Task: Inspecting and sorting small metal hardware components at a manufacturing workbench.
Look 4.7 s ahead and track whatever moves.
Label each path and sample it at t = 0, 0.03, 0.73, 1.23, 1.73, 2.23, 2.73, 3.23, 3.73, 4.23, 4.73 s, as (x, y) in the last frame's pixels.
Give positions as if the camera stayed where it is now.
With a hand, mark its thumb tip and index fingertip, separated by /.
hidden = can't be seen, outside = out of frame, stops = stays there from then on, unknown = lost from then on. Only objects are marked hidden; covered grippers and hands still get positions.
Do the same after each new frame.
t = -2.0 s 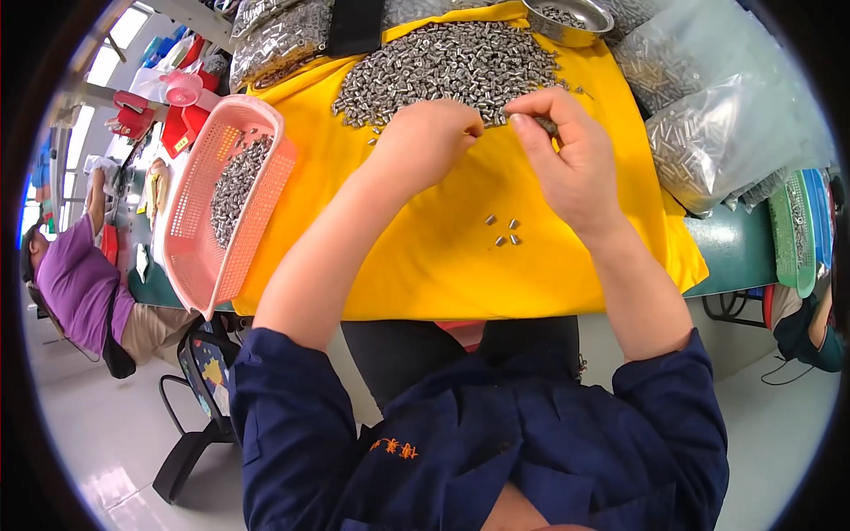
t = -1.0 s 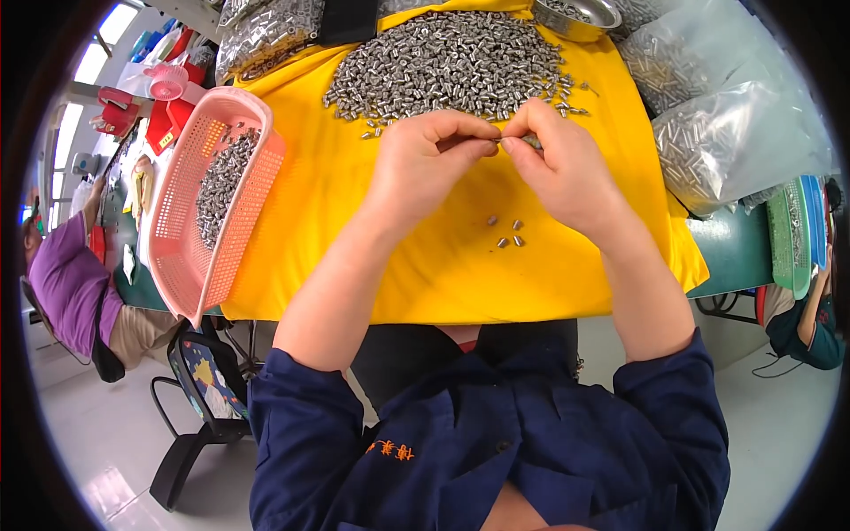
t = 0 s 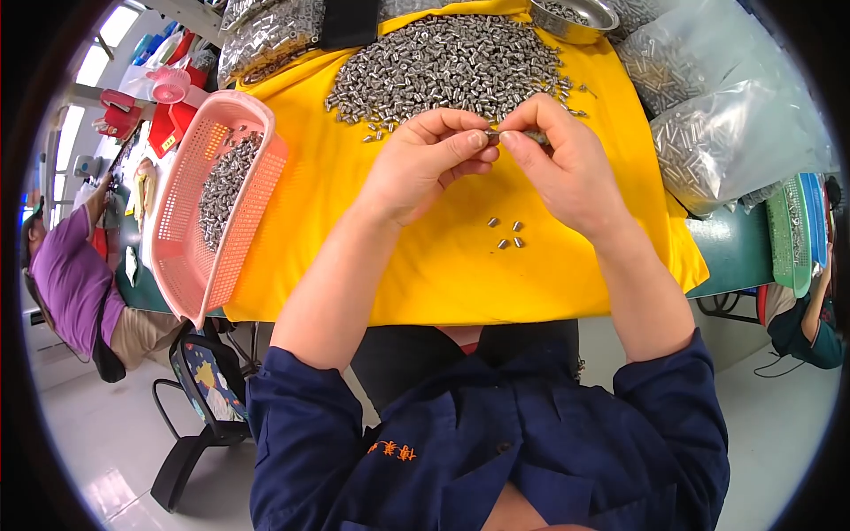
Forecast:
thin metal pin gauge: (529, 135) (528, 136) (575, 111) (559, 111) (545, 127) (531, 138) (534, 129) (539, 133) (536, 124) (568, 89) (548, 93)
small silver metal cap: (490, 137) (490, 137) (500, 192) (505, 225) stops
small silver metal cap: hidden hidden hidden hidden (497, 132) (503, 136) (486, 123) (500, 134) (503, 122) (507, 170) (508, 215)
left hand: (471, 131)/(480, 122) (471, 133)/(480, 123) (479, 180)/(485, 171) (477, 124)/(475, 116) (491, 133)/(493, 125) (491, 139)/(494, 127) (474, 120)/(481, 108) (482, 129)/(491, 120) (487, 123)/(491, 111) (481, 183)/(485, 174) (481, 122)/(473, 121)
right hand: (511, 136)/(512, 133) (511, 136)/(513, 134) (540, 111)/(540, 112) (536, 109)/(537, 106) (528, 127)/(532, 125) (519, 138)/(525, 137) (524, 133)/(528, 130) (522, 132)/(523, 131) (519, 126)/(523, 124) (543, 80)/(540, 80) (529, 86)/(531, 83)

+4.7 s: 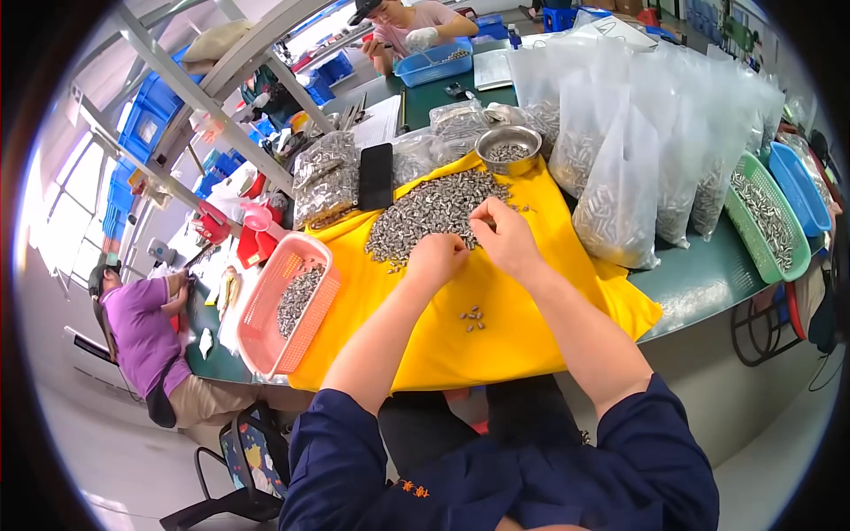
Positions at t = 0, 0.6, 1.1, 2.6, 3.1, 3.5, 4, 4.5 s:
thin metal pin gauge: (487, 222) (484, 238) (477, 254) (477, 251) (490, 238) (494, 220) (489, 231) (488, 234)
small silver metal cap: hidden (458, 251) (457, 259) (458, 255) (451, 249) (461, 307) stops
right hand: (474, 221)/(476, 218) (470, 240)/(470, 238) (469, 258)/(471, 256) (469, 255)/(471, 253) (477, 238)/(479, 237) (477, 221)/(478, 220) (475, 232)/(477, 229) (473, 238)/(475, 235)

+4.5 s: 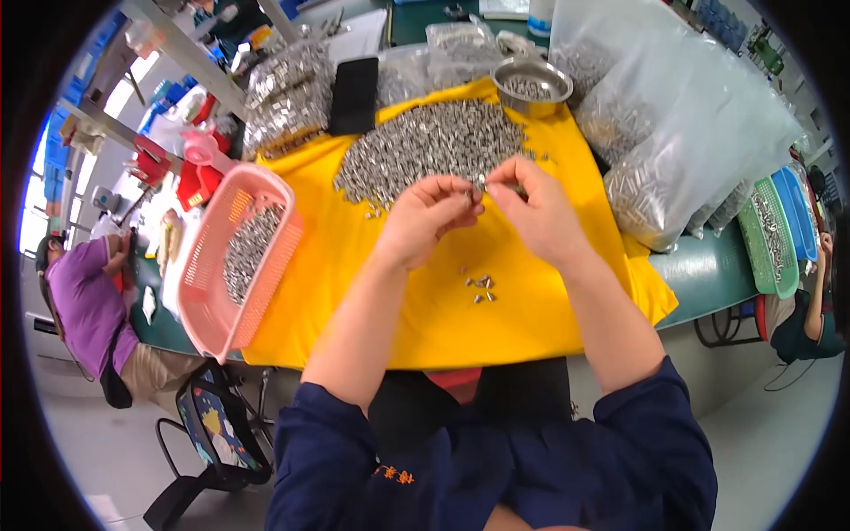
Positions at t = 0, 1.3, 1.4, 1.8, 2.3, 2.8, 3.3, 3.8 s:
thin metal pin gauge: (511, 187) (507, 195) (510, 196) (507, 197) (502, 205) (538, 170) (534, 169) (509, 195)
small silver metal cap: (475, 195) (473, 203) (475, 200) (471, 196) (476, 204) (480, 272) stops
left hand: (463, 197)/(467, 188) (463, 201)/(470, 193) (464, 199)/(474, 191) (460, 197)/(467, 187) (471, 205)/(475, 195) (467, 249)/(477, 237) (466, 206)/(464, 205) (466, 208)/(469, 198)
right hand: (492, 189)/(494, 186) (492, 196)/(494, 192) (493, 198)/(495, 195) (490, 200)/(492, 198) (488, 205)/(494, 205) (513, 169)/(512, 167) (510, 166)/(509, 166) (494, 198)/(496, 195)

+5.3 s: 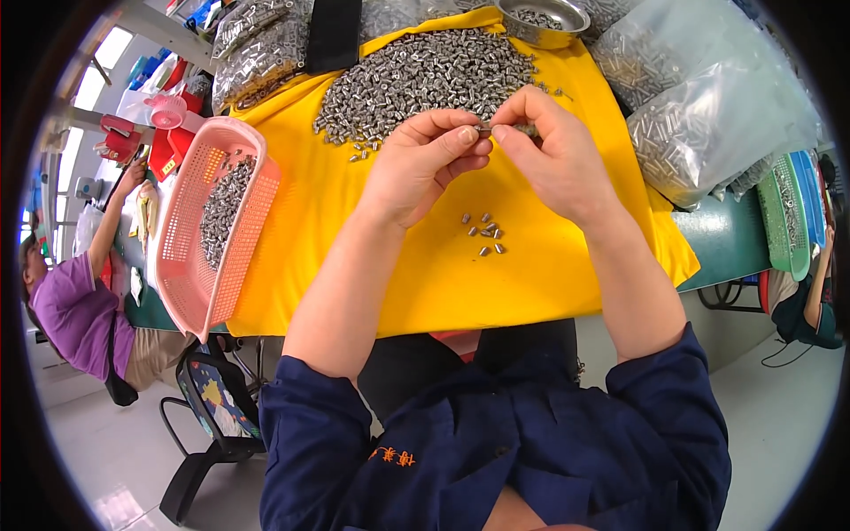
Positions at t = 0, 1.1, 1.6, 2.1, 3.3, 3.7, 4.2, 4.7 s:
thin metal pin gauge: (521, 129) (552, 95) (522, 131) (510, 140) (515, 137) (571, 98) (556, 101) (529, 122)
small silver metal cap: (483, 131) (535, 230) stops
small silver metal cap: hidden hidden (482, 136) (486, 140) (486, 138) (501, 181) (515, 228) (515, 228)
left hand: (461, 129)/(470, 119) (486, 134)/(480, 127) (467, 139)/(469, 126) (477, 145)/(478, 135) (473, 137)/(477, 126) (487, 193)/(497, 182) (498, 138)/(496, 138) (478, 139)/(482, 128)
right hand: (501, 130)/(502, 128) (527, 90)/(525, 90) (505, 135)/(503, 130) (498, 139)/(499, 137) (500, 136)/(503, 134) (543, 93)/(541, 87) (534, 95)/(531, 89) (513, 121)/(514, 118)

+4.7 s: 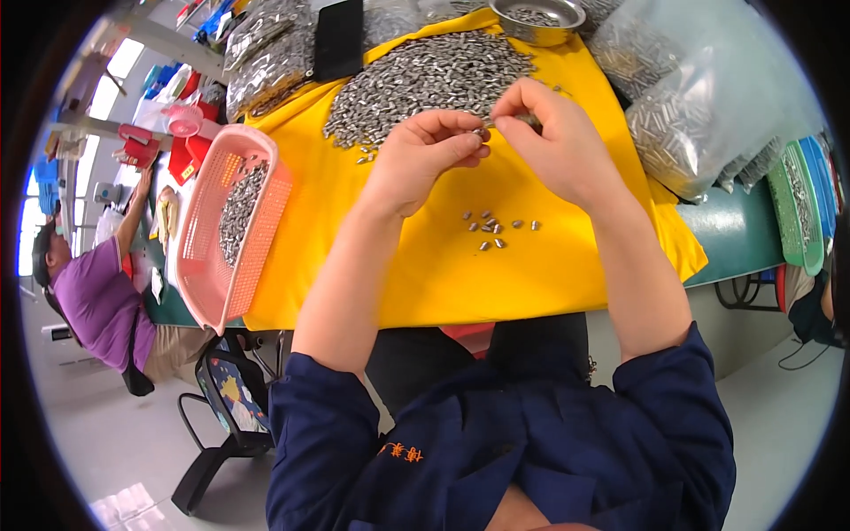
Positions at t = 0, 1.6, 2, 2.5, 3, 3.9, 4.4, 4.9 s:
thin metal pin gauge: (523, 118) (517, 124) (513, 129) (535, 114) (552, 92) (514, 130) (484, 146) (504, 128)
small silver metal cap: (483, 134) (469, 133) (473, 137) (457, 129) (494, 214) stops
left hand: (476, 137)/(481, 127) (463, 139)/(471, 128) (462, 135)/(468, 124) (462, 137)/(465, 130) (496, 124)/(496, 117) (476, 142)/(481, 129) (467, 152)/(468, 143) (458, 140)/(461, 131)
right hand: (507, 118)/(508, 115) (500, 126)/(502, 123) (494, 132)/(495, 130) (515, 110)/(516, 108) (530, 87)/(527, 81) (498, 133)/(500, 131) (488, 145)/(493, 140) (500, 126)/(503, 120)

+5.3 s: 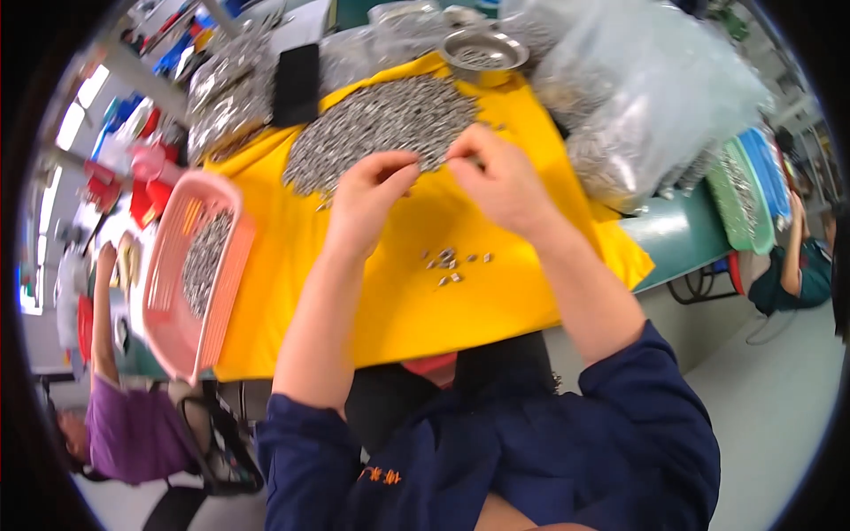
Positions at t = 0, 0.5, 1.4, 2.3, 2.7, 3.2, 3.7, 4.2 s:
thin metal pin gauge: (469, 159) (465, 170) (494, 147) (467, 171) (460, 181) (454, 184) (468, 167) (460, 176)
small silver metal cap: (418, 165) (431, 177) hidden (474, 252) stops
left hand: (411, 172)/(415, 167) (417, 179)/(421, 169) (443, 228)/(450, 216) (423, 187)/(418, 178) (427, 195)/(425, 181) (426, 192)/(425, 186) (418, 192)/(420, 175) (416, 184)/(421, 174)
right hand: (450, 164)/(452, 159) (445, 175)/(447, 172) (474, 146)/(475, 142) (454, 173)/(453, 172) (447, 187)/(447, 185) (442, 186)/(444, 184) (452, 167)/(454, 163) (442, 182)/(444, 180)

